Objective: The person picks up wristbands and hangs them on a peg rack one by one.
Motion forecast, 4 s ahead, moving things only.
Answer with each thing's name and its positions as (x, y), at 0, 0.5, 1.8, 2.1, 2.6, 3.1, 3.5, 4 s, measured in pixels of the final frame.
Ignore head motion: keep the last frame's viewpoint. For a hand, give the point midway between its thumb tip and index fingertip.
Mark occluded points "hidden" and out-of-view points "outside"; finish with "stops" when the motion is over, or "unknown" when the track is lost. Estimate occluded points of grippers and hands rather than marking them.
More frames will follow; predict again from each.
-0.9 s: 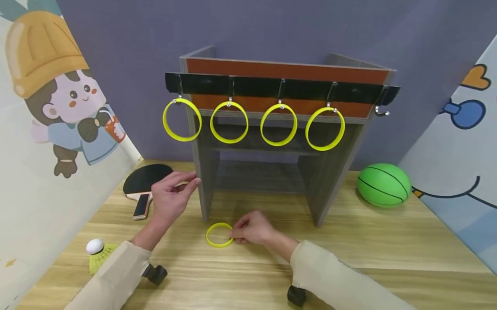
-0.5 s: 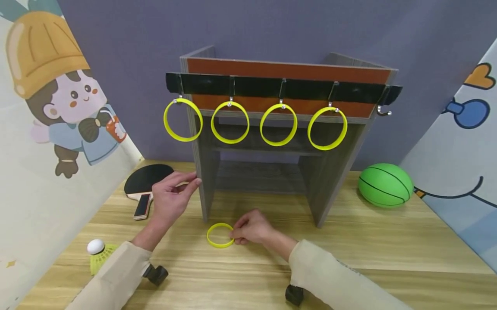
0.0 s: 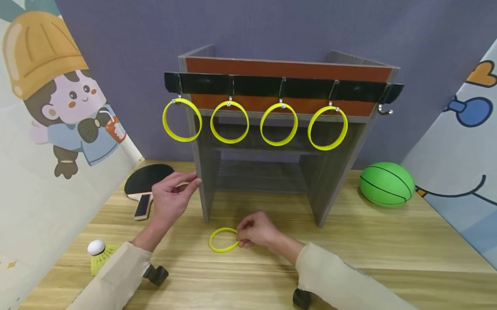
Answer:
yellow wristband: (224, 240) (235, 256) (318, 198) (347, 178) (377, 150) (386, 129) (383, 126) (380, 129)
right hand: (238, 237) (251, 251) (340, 209) (369, 192) (397, 167) (404, 147) (401, 143) (398, 146)

